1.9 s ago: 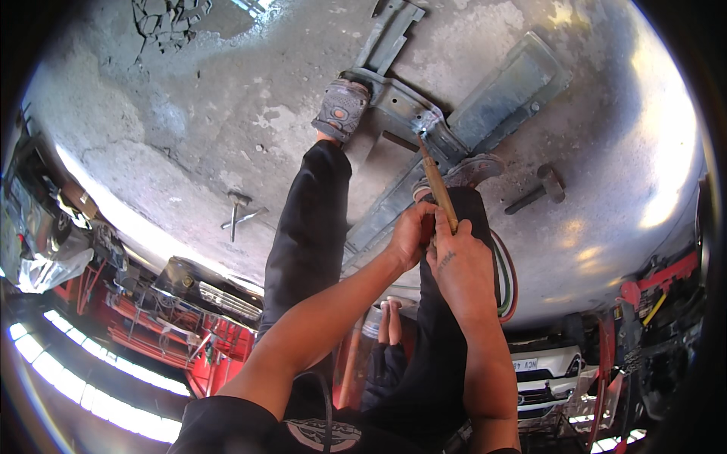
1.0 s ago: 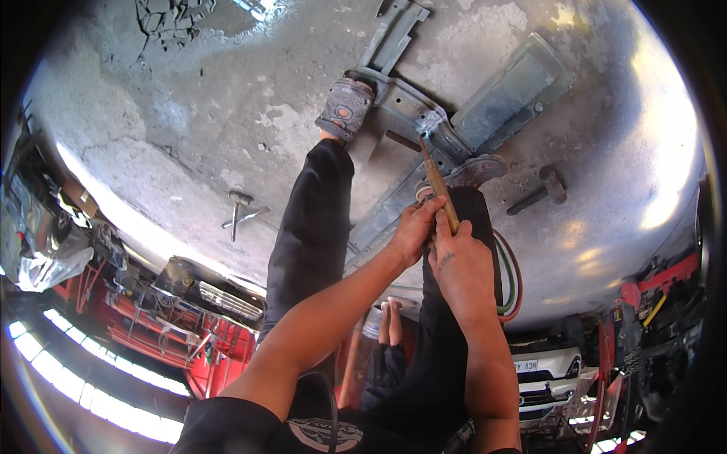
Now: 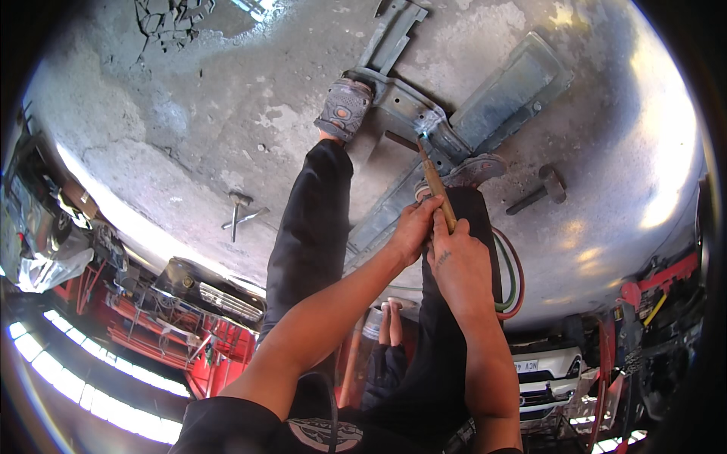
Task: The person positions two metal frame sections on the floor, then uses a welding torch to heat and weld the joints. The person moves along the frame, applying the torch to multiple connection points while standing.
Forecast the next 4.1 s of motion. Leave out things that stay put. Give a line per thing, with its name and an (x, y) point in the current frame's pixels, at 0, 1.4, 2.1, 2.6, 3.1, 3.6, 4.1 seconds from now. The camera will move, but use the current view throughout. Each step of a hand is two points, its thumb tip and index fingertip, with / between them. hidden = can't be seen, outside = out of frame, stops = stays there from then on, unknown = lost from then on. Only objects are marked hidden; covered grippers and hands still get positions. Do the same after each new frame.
right hand: (437, 249)/(445, 214) (437, 250)/(444, 213) (443, 243)/(444, 215) (452, 239)/(453, 212) (440, 244)/(447, 211) (436, 247)/(445, 213) (414, 251)/(430, 217)

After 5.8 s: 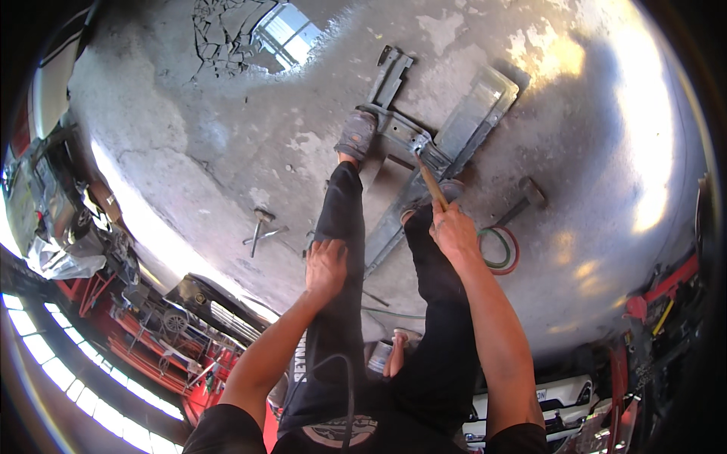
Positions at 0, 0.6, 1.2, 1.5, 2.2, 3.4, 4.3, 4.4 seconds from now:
brass gas welding torch: (433, 186) (437, 187) (443, 192) stops
left hand: (343, 250)/(341, 244) (345, 246)/(342, 242) (343, 264)/(342, 258) (335, 278)/(336, 272) (338, 270)/(338, 266) (343, 272)/(343, 268) stops
right hand: (435, 224)/(437, 200) (443, 224)/(444, 202) (450, 227)/(448, 204) (454, 229)/(453, 204) (457, 229)/(456, 205) (456, 230)/(456, 201) (447, 220)/(463, 216) (449, 222)/(457, 214)

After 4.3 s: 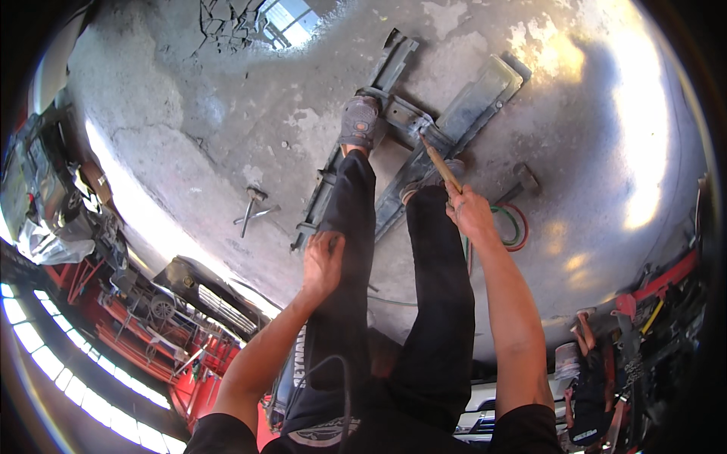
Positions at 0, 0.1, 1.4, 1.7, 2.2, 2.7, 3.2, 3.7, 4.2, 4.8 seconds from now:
brass gas welding torch: (445, 173) (444, 172) (440, 169) (439, 167) (446, 171) (446, 177) (450, 171) (454, 165) (454, 167) (437, 160)
left hand: (340, 240)/(340, 239) (340, 240)/(339, 238) (334, 217)/(330, 215) (331, 225)/(329, 225) (282, 325)/(286, 323) (283, 317)/(286, 315) (290, 328)/(295, 325) (360, 337)/(368, 334) (368, 301)/(378, 299) (373, 277)/(376, 270)
right hand: (444, 196)/(460, 194) (446, 199)/(454, 192) (445, 206)/(447, 181) (448, 204)/(446, 179) (450, 204)/(452, 183) (453, 210)/(457, 194) (456, 202)/(460, 186) (467, 193)/(466, 172) (473, 199)/(468, 176) (451, 189)/(455, 166)

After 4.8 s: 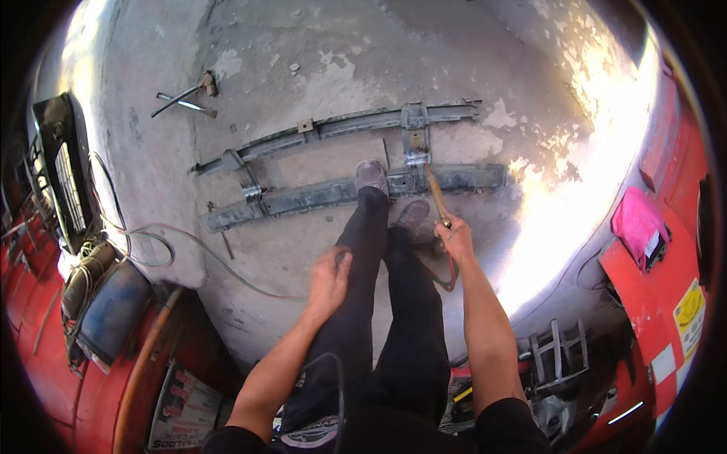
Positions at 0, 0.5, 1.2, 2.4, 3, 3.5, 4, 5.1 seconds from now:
left hand: (348, 256)/(347, 250) (400, 306)/(401, 300) (417, 265)/(412, 264) (417, 250)/(414, 248) (427, 243)/(425, 245) (439, 229)/(440, 239) (445, 219)/(447, 227) (442, 216)/(446, 225)

